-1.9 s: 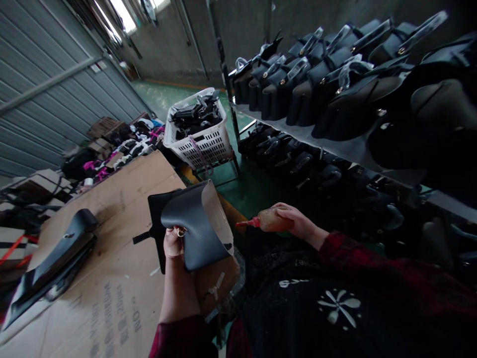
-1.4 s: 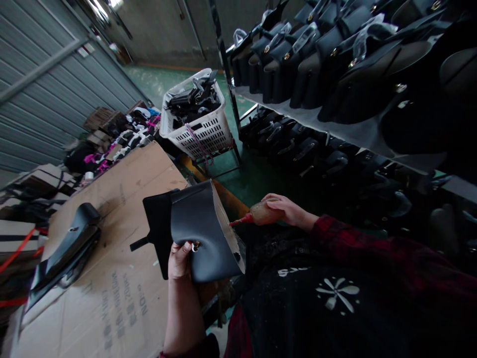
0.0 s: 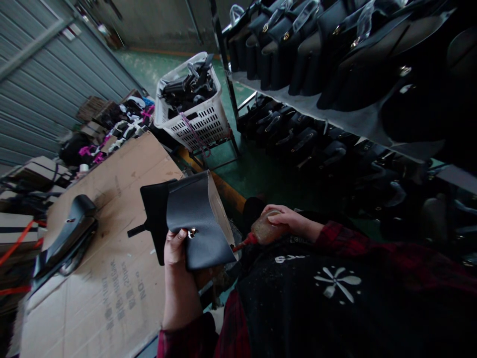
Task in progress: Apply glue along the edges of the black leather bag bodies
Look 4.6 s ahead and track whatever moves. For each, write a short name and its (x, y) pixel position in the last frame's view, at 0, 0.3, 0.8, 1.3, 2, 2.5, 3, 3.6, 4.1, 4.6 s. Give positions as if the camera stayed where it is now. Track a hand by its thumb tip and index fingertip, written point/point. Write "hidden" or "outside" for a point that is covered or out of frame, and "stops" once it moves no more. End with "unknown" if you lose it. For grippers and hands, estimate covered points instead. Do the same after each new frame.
black leather bag body: (195, 222) (194, 221) (195, 222) (174, 206) (183, 205) (196, 210) (194, 209) stops
glue bottle with red nozzle: (267, 229) (269, 228) (271, 229) (285, 210) (285, 204) (268, 194) (272, 196) (270, 197) stops
left hand: (186, 229)/(181, 226) (186, 230)/(181, 225) (188, 228)/(182, 222) (146, 191)/(137, 185) (188, 227)/(187, 227) (195, 229)/(196, 221) (193, 227)/(191, 223) (192, 227)/(186, 226) (194, 227)/(190, 230) (194, 228)/(189, 226)
right hand: (269, 220)/(264, 216) (272, 220)/(267, 216) (276, 223)/(270, 217) (292, 201)/(282, 200) (293, 195)/(286, 190) (272, 187)/(272, 182) (277, 189)/(274, 186) (275, 190)/(273, 188) stops

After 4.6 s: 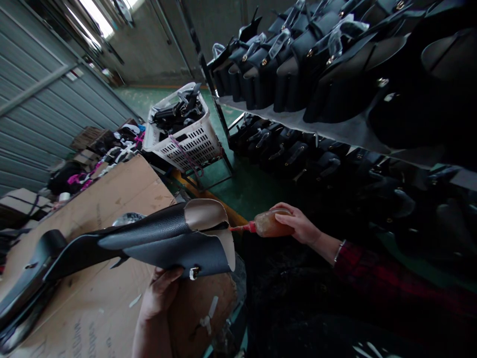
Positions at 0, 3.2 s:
black leather bag body: (180, 238) (162, 298)
glue bottle with red nozzle: (271, 224) (262, 232)
left hand: (179, 268)/(174, 265) (195, 322)/(190, 315)
right hand: (275, 216)/(272, 212) (266, 224)/(263, 221)

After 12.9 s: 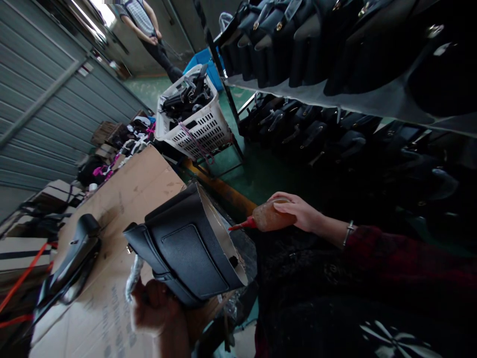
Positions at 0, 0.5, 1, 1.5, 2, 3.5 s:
glue bottle with red nozzle: (271, 216) (263, 214) (273, 225) (265, 215) (267, 217) (283, 245)
left hand: (136, 290)/(142, 282) (136, 291)/(144, 278) (138, 291)/(144, 274) (140, 288)/(147, 275) (141, 287)/(147, 275) (143, 282)/(150, 269)
right hand: (273, 207)/(270, 204) (264, 205)/(263, 203) (273, 215)/(271, 213) (265, 206)/(264, 205) (268, 207)/(266, 207) (284, 234)/(280, 230)

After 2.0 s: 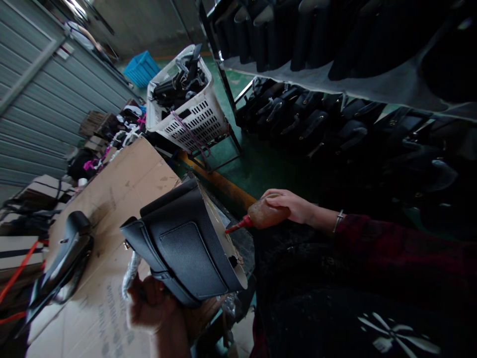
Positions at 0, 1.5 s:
glue bottle with red nozzle: (265, 213) (282, 241)
right hand: (267, 203)/(264, 202) (284, 231)/(278, 226)

